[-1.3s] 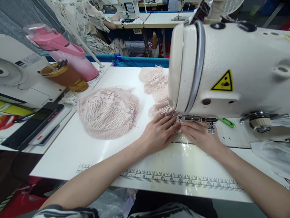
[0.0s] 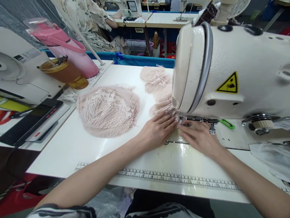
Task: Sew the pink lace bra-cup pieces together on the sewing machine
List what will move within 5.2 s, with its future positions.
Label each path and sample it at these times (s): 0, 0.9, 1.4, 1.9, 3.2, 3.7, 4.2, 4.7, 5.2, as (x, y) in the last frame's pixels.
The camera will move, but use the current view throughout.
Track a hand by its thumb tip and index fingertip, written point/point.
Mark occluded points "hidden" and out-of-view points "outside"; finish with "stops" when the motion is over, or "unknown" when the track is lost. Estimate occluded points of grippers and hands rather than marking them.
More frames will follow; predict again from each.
pink lace bra-cup piece: (109, 111) (109, 111) (109, 111) (109, 111) (110, 113) (177, 160) (172, 147) (171, 142) (170, 141)
left hand: (172, 130)/(178, 123) (176, 133)/(179, 123) (177, 131)/(178, 122) (176, 129)/(177, 118) (130, 121)/(137, 117) (176, 149)/(180, 136) (177, 135)/(182, 125) stops
right hand: (182, 133)/(179, 127) (183, 132)/(180, 126) (185, 131)/(181, 124) (187, 125)/(185, 123) unknown

